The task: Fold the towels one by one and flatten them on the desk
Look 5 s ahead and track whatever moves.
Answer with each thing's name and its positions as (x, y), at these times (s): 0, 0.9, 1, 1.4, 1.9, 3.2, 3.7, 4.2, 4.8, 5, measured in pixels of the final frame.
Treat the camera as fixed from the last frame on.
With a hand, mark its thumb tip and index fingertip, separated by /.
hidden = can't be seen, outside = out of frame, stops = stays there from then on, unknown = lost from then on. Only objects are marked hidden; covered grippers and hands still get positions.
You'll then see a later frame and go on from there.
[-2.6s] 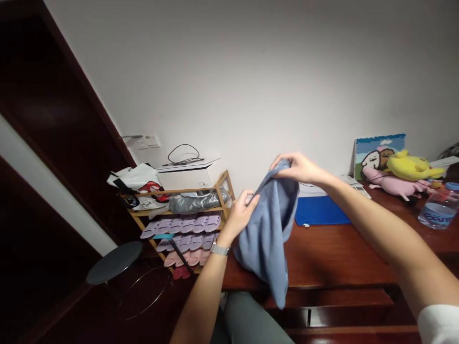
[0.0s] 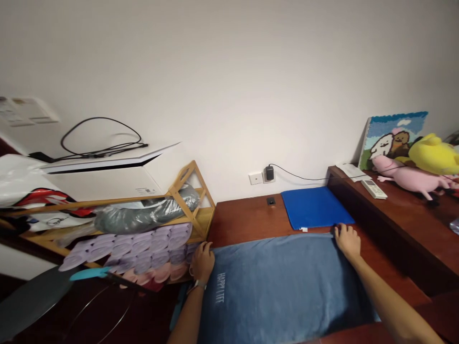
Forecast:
left hand: (209, 250)/(212, 242) (219, 261)/(219, 250) (218, 261)/(219, 251) (217, 259)/(218, 250) (229, 261)/(229, 248) (222, 276)/(224, 261) (213, 292)/(215, 276) (210, 309)/(214, 290) (225, 262)/(225, 250) (219, 262)/(218, 251)
right hand: (336, 228)/(339, 226) (326, 243)/(326, 232) (327, 243)/(328, 231) (326, 240)/(329, 229) (310, 243)/(309, 230) (313, 264)/(307, 247) (348, 266)/(342, 250) (358, 283)/(349, 264) (288, 246)/(284, 234) (318, 242)/(316, 231)

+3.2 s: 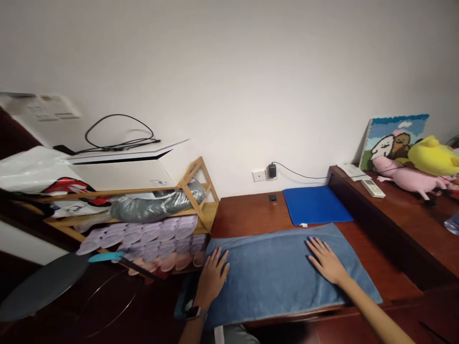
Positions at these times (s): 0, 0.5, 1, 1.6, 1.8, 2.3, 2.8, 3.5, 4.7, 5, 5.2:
grey-blue towel: (281, 273) (281, 273) (281, 273) (281, 273) (281, 273) (281, 273) (281, 273) (281, 273) (281, 271) (288, 267) (289, 270)
left hand: (225, 265)/(226, 252) (216, 279)/(218, 265) (214, 295)/(218, 277) (228, 253)/(228, 242) (222, 253)/(221, 243) (232, 255)/(231, 244) (221, 253)/(219, 245) (234, 265)/(233, 251) (349, 314)/(350, 303) (393, 300)/(395, 305) (384, 304)/(386, 308)
right hand: (311, 258)/(306, 242) (344, 260)/(340, 245) (353, 276)/(346, 259) (288, 240)/(284, 230) (317, 238)/(315, 228) (309, 243)/(307, 230) (332, 238)/(330, 228) (315, 250)/(312, 238) (334, 224)/(332, 220) (333, 226)/(332, 226) (333, 224)/(334, 228)

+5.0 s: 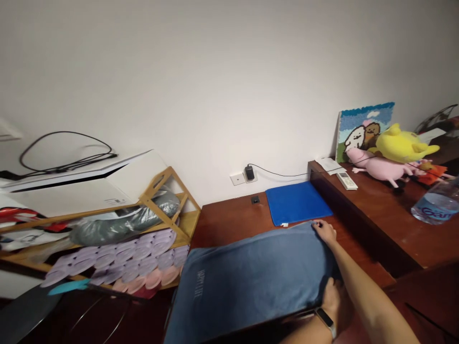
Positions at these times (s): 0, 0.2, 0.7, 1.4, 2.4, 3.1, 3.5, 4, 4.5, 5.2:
grey-blue towel: (258, 277) (259, 280) (250, 295) (221, 303) (209, 318) outside (207, 321) (226, 305) (242, 268) (241, 267)
left hand: (368, 295)/(370, 299) (360, 300)/(362, 304) (279, 289)/(280, 286) outside outside (104, 322)/(113, 303) (108, 302)/(117, 283) (168, 242)/(172, 237) (225, 255)/(230, 248) (209, 313)/(209, 306)
right hand: (314, 223)/(313, 223) (313, 221)/(315, 226) (289, 207)/(287, 205) (188, 261)/(191, 257) (210, 259)/(213, 255) (272, 248)/(271, 234) (284, 243)/(284, 225) (279, 225)/(282, 218) (260, 240)/(260, 233) (261, 286)/(264, 282)

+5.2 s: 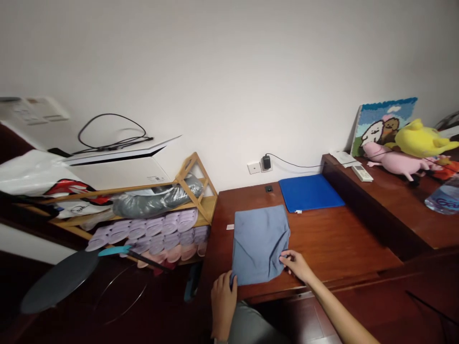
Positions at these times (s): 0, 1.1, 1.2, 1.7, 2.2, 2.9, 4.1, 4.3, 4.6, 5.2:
grey-blue towel: (260, 243) (264, 245) (265, 245) (265, 248) (264, 249) (264, 249) (264, 250) (259, 252) (261, 258) (262, 256)
left hand: (233, 278)/(232, 273) (230, 283)/(232, 278) (229, 285)/(232, 279) (230, 289)/(234, 285) (259, 261)/(261, 249) (243, 256)/(239, 245) (255, 256)/(256, 243) (262, 271)/(257, 255) (269, 270)/(268, 254) (246, 261)/(245, 247)

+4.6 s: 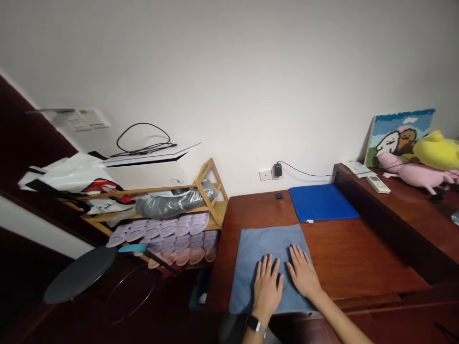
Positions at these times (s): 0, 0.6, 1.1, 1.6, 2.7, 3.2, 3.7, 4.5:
left hand: (281, 279)/(280, 262) (257, 268)/(256, 253) (269, 239)/(268, 229) (258, 236)/(257, 224) (285, 243)/(282, 231) (243, 250)/(242, 237) (266, 274)/(263, 259) (268, 288)/(266, 269)
right hand: (291, 262)/(290, 246) (289, 239)/(291, 228) (288, 235)/(291, 225) (287, 233)/(290, 223) (288, 233)/(291, 223) (288, 234)/(290, 223) (293, 267)/(296, 251) (296, 283)/(297, 264)

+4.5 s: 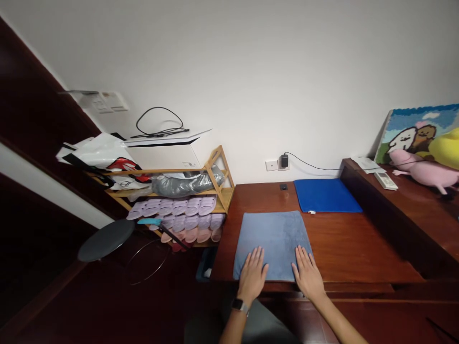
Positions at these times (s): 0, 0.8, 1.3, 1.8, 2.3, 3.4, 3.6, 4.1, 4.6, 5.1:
grey-blue towel: (275, 245) (275, 245) (275, 245) (275, 245) (274, 246) (329, 175) (330, 170) (321, 193) (320, 198) (319, 204)
left hand: (267, 264)/(266, 248) (285, 224)/(284, 214) (246, 225)/(244, 215) (249, 265)/(249, 248) (235, 280)/(242, 276) (295, 158)/(292, 159) (299, 170)/(299, 170) (300, 209)/(305, 206) (295, 216)/(299, 215) (289, 208)/(291, 210)
right hand: (292, 263)/(295, 248) (289, 221)/(291, 212) (290, 219)/(292, 211) (293, 263)/(293, 246) (317, 283)/(306, 277) (374, 154)/(369, 153) (368, 165)/(363, 163) (355, 210)/(351, 205) (356, 216)/(350, 213) (364, 215)/(356, 209)

